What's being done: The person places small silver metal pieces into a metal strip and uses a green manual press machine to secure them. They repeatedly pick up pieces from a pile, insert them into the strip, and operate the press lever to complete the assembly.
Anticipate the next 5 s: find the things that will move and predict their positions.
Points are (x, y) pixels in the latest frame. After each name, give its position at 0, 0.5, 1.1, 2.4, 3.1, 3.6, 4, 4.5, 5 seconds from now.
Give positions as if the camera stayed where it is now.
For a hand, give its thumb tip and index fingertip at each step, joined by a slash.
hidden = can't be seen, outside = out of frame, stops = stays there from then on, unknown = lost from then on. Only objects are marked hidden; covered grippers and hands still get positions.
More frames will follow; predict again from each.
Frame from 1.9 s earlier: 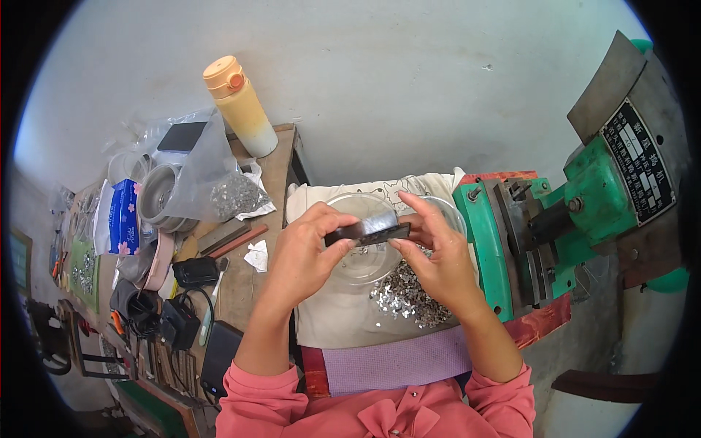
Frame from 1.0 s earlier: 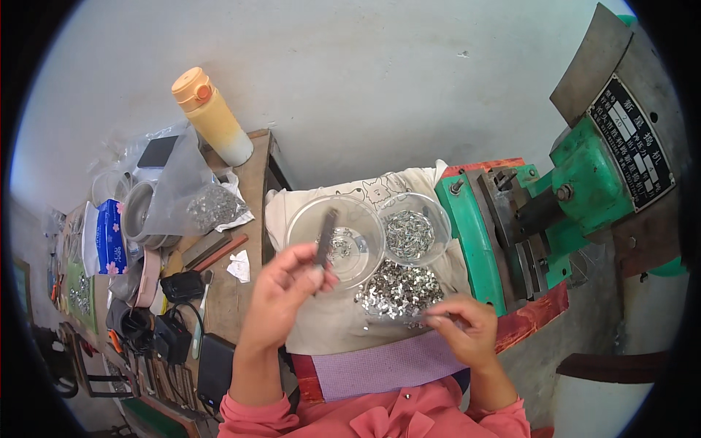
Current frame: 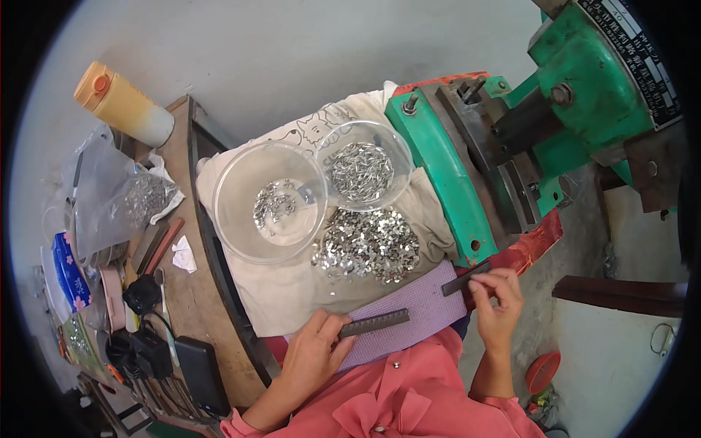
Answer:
dark metal strip with slots: (376, 322) (367, 323) (367, 323) (353, 327) (356, 330) (363, 327) stops
left hand: (353, 340)/(345, 322) (333, 307)/(326, 297) (337, 301)/(331, 300) (346, 336)/(341, 324) (350, 343)/(342, 331) stops
right hand: (468, 285)/(473, 276) (369, 290)/(371, 283) (355, 287)/(362, 284) (362, 323)/(362, 318) (354, 318)/(351, 311) (367, 316)/(364, 309) (346, 287)/(345, 282) (371, 294)/(370, 287) (347, 289)/(346, 282)

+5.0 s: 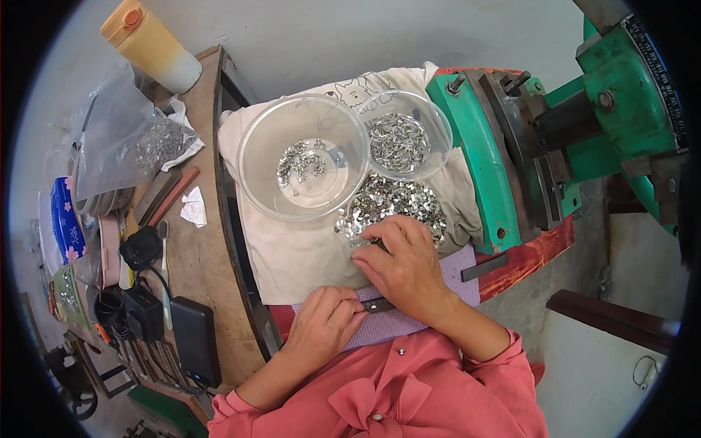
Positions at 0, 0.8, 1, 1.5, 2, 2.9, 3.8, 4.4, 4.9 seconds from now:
right hand: (365, 263)/(366, 255) (387, 278)/(387, 267) (375, 260)/(375, 249) (372, 260)/(373, 251) (385, 265)/(385, 256) (388, 271)/(391, 262) (383, 313)/(390, 308) (373, 248)/(378, 245) (375, 257)/(379, 249)

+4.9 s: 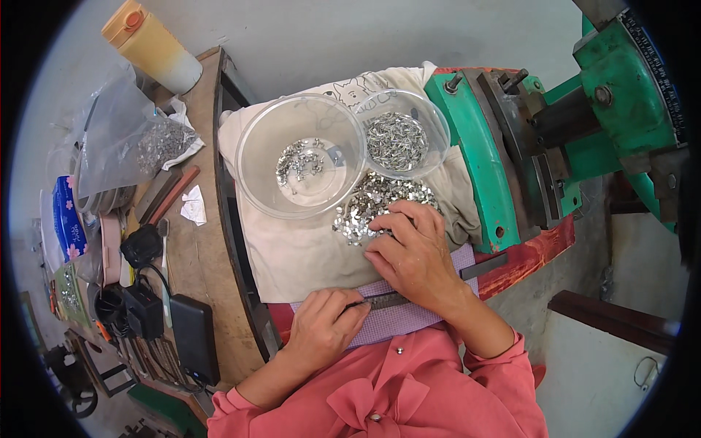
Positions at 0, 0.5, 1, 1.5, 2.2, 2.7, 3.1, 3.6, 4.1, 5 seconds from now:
left hand: (363, 312)/(360, 310) (366, 313)/(363, 302) (366, 313)/(362, 301) (363, 309)/(360, 304) (329, 278)/(329, 266) (340, 281)/(337, 270) (341, 278)/(338, 270) (347, 297)/(344, 291) (366, 311)/(363, 303) (358, 315)/(353, 302)
right hand: (374, 256)/(377, 248) (383, 263)/(383, 255) (389, 307)/(391, 298) (370, 253)/(371, 246) (380, 266)/(376, 257) (380, 264)/(379, 256) (396, 293)/(401, 287) (385, 253)/(386, 245) (378, 259)/(378, 250) (395, 291)/(400, 285)

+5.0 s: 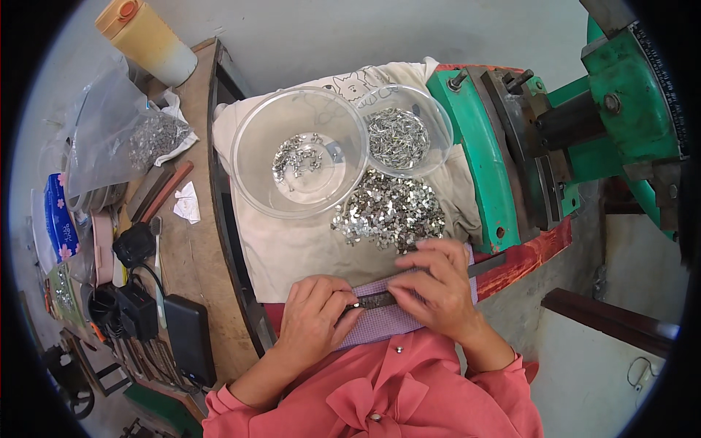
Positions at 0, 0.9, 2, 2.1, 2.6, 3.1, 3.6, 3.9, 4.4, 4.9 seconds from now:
dark metal strip with slots: (373, 300) (377, 300) (379, 299) (379, 299) (387, 297) stops
left hand: (356, 314)/(351, 302) (364, 313)/(361, 299) (370, 313)/(368, 299) (371, 313)/(368, 299) (372, 305)/(371, 299) (380, 307)/(378, 299) (373, 306)/(374, 300) (376, 304)/(377, 298) (378, 312)/(376, 298) (382, 310)/(381, 296)
right hand: (394, 290)/(399, 284) (370, 260)/(371, 251) (387, 278)/(390, 272) (390, 285)/(394, 278) (394, 260)/(392, 253) (379, 251)/(383, 243) (402, 299)/(409, 292) (405, 271)/(408, 263) (392, 254)/(393, 247) (388, 257)/(393, 249)

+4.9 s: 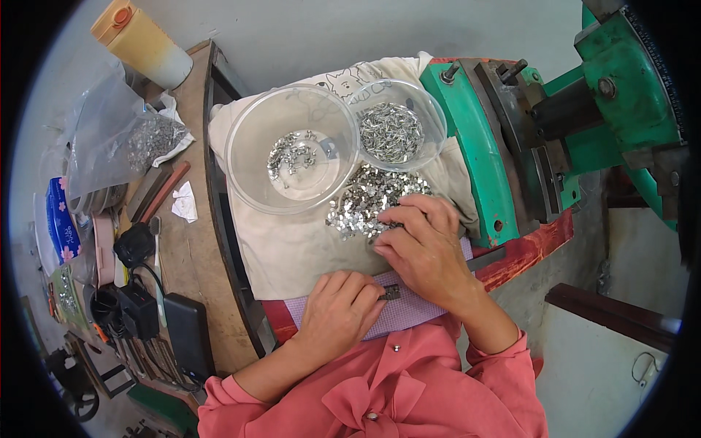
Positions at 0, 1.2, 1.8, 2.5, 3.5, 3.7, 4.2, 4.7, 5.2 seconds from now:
dark metal strip with slots: (389, 292) (385, 293) (386, 292) (382, 294) (387, 293) (394, 291) (387, 293) (374, 297) (374, 297)
left hand: (379, 306)/(378, 292) (378, 305)/(375, 295) (373, 304)/(371, 295) (370, 309)/(368, 295) (377, 305)/(376, 293) (382, 303)/(381, 294) (382, 304)/(380, 288) outside/(432, 422) (419, 434)/(440, 419)
right hand: (384, 253)/(388, 244) (400, 297)/(402, 291) (420, 268)/(422, 261) (418, 290)/(422, 284) (405, 301)/(404, 291) (404, 303)/(403, 294) (410, 298)/(410, 287) (416, 279)/(419, 273) (416, 276)/(419, 271)

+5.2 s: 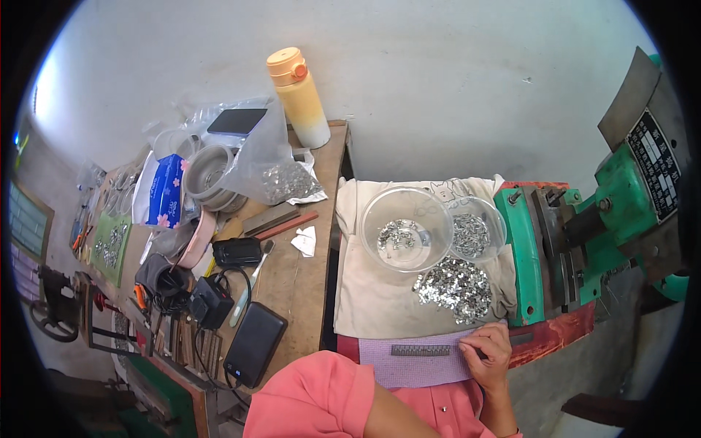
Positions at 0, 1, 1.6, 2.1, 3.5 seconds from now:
left hand: outside/(467, 437) (455, 434)/(473, 428) (458, 432)/(476, 428) outside/(478, 434) outside
right hand: (461, 346)/(465, 341) (462, 345)/(466, 340) (461, 344)/(466, 338) (459, 346)/(464, 339) (516, 285)/(513, 280)

